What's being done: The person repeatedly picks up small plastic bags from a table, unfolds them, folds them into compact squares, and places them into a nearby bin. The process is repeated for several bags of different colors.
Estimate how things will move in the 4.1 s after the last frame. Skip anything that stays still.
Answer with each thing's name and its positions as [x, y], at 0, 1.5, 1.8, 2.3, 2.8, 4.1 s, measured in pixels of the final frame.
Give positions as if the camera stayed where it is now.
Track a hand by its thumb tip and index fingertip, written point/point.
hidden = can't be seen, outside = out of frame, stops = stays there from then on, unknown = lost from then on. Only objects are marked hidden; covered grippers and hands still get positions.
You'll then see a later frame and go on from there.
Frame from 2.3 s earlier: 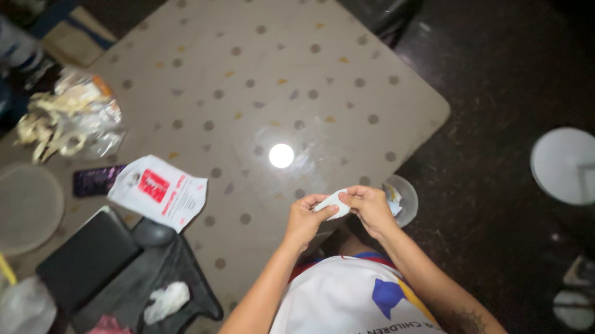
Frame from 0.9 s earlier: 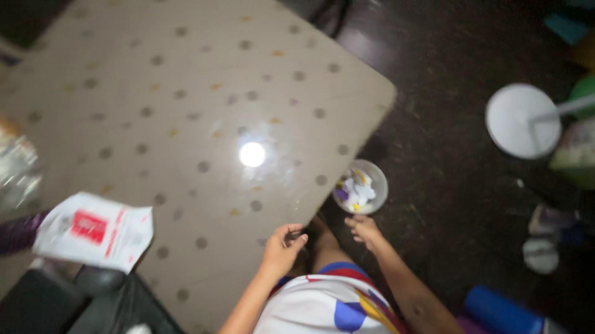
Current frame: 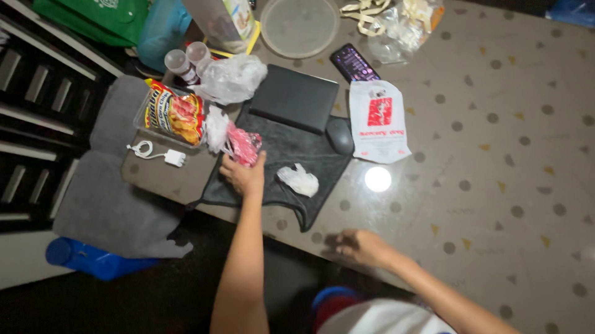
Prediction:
large translucent white plastic bag: [232, 78] [370, 191] [399, 222] [409, 231] [417, 247] [552, 189]
crumpled red plastic bag: [243, 146] [309, 184] [375, 212] [472, 221] stops
small white plastic bag with handles: [217, 128] [328, 174] [377, 187] [423, 180] stops
left hand: [263, 154]/[225, 153] [329, 211]/[324, 190] [377, 220]/[369, 195] [426, 220]/[416, 200] [442, 238]/[443, 221] [513, 190]/[525, 182]
right hand: [340, 249]/[341, 241] [378, 203]/[375, 193] [424, 252]/[419, 238] [459, 264]/[452, 251] [453, 239]/[459, 231] outside

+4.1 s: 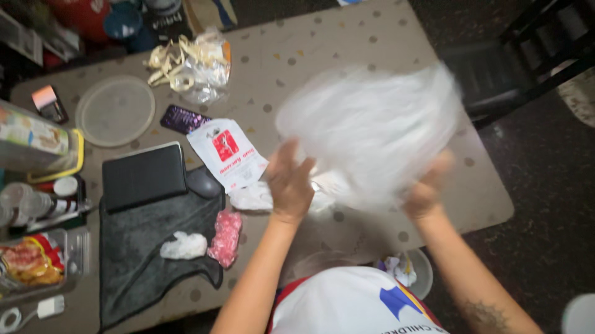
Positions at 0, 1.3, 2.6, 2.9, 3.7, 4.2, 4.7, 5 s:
large translucent white plastic bag: [370, 135] [333, 190] [351, 180] [342, 188] [342, 201] [348, 204] [343, 213] [325, 214]
left hand: [306, 168]/[305, 160] [337, 218]/[341, 223] [292, 202]/[290, 196] [302, 220]/[296, 208] [289, 227]/[290, 218] [346, 231]/[346, 209] [339, 246]/[331, 220] [340, 251]/[335, 228]
right hand: [391, 164]/[381, 150] [387, 184]/[395, 169] [408, 184]/[411, 174] [393, 202]/[394, 196] [391, 220]/[398, 213] [394, 226]/[397, 220] [383, 189]/[390, 190] [355, 186]/[359, 169]

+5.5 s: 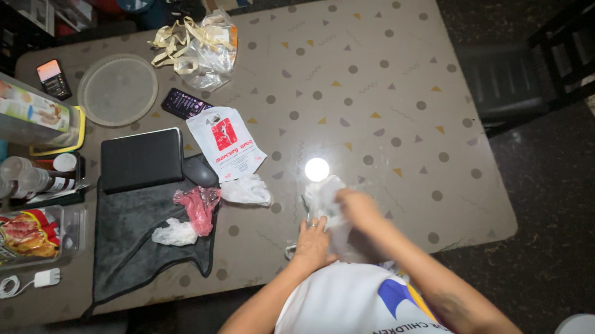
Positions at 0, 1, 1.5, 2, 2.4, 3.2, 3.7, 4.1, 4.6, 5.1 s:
large translucent white plastic bag: [333, 215] [315, 214] [343, 211] [330, 211] [341, 217] [347, 181] [336, 186] [338, 176] [336, 180] [338, 193]
left hand: [330, 251]/[329, 225] [328, 234]/[324, 218] [339, 262]/[349, 217] [336, 264]/[352, 217] [337, 222]/[318, 195] [302, 191]/[297, 189] [281, 191]/[279, 181] [281, 195]/[284, 189] [295, 221]/[289, 205] [312, 231]/[314, 224]
right hand: [345, 207]/[337, 196] [313, 187]/[326, 174] [379, 196]/[379, 189] [351, 194]/[360, 189] [359, 188]/[364, 183] [398, 163]/[404, 158] [392, 185]/[393, 170] [403, 170]/[407, 165] [392, 203]/[384, 187] [386, 221]/[378, 213]

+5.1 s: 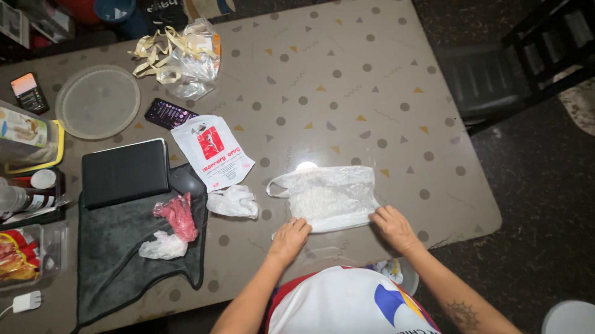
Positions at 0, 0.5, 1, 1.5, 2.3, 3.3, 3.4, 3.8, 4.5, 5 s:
large translucent white plastic bag: [331, 198] [329, 198] [328, 196] [329, 188] [314, 183] [295, 178] [294, 176] [311, 170] [324, 171] [323, 170]
left hand: [306, 237]/[308, 230] [297, 217]/[296, 216] [310, 228]/[312, 213] [308, 206]/[308, 201] [336, 200]/[328, 203] [315, 185]/[324, 175] [313, 184]/[323, 174] [335, 205]/[335, 183] [326, 194]/[335, 186] [332, 203]/[337, 187]
right hand: [379, 224]/[371, 216] [372, 209]/[372, 203] [366, 216]/[364, 205] [367, 198]/[369, 197] [352, 208]/[355, 200] [346, 220]/[339, 210] [344, 215]/[339, 206] [340, 207]/[348, 193] [344, 214]/[340, 203] [346, 216]/[344, 196]

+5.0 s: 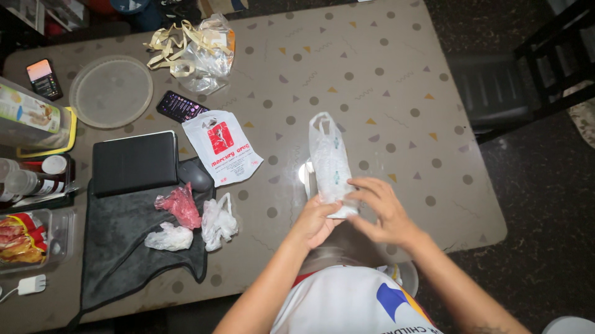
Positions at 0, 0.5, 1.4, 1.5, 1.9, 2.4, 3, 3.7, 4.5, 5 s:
large translucent white plastic bag: [331, 169] [352, 175] [325, 181] [327, 180] [341, 173] [334, 174] [336, 180] [323, 209] [316, 210] [314, 212]
left hand: [338, 202]/[344, 187] [339, 192]/[351, 191] [327, 183]/[346, 179] [328, 183]/[344, 179] [332, 188]/[347, 187] [328, 184]/[349, 181] [338, 188]/[348, 189] [319, 211]/[309, 207] [311, 220]/[309, 218] [309, 220]/[307, 218]
right hand: [353, 216]/[352, 196] [348, 212]/[348, 199] [346, 227]/[335, 219] [345, 225]/[336, 214] [336, 209]/[347, 195] [334, 216]/[334, 200] [349, 192]/[359, 177] [332, 208]/[333, 205] [320, 217]/[317, 214] [316, 216]/[315, 213]

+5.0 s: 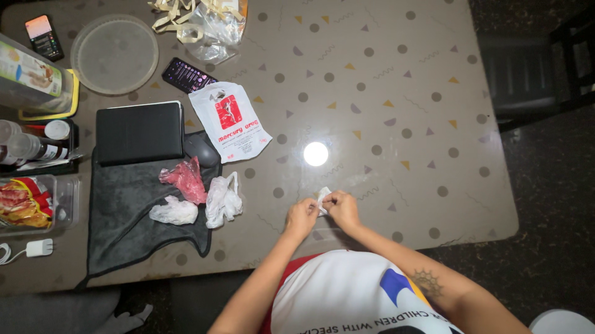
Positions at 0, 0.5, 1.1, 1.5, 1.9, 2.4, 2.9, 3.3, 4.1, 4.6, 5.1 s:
large translucent white plastic bag: [324, 199] [323, 200] [321, 197] [320, 200] [326, 195] [334, 193] [343, 186] [340, 198] [351, 209] [362, 260] [388, 300]
left hand: [317, 207]/[316, 206] [318, 208]/[316, 205] [317, 204]/[315, 205] [315, 195]/[327, 192] [320, 188]/[332, 189] [329, 187]/[340, 176] [342, 189]/[356, 183] [340, 189]/[354, 180] [351, 197]/[357, 200] [368, 246]/[371, 252] [350, 274]/[343, 254]
right hand: [325, 203]/[324, 200] [327, 201]/[329, 197] [319, 206]/[320, 202] [322, 202]/[322, 202] [330, 200]/[332, 197] [337, 211]/[337, 205] [349, 206]/[348, 196] [348, 210]/[350, 200] [368, 209]/[358, 210] [381, 280]/[380, 270] [399, 308]/[392, 311]

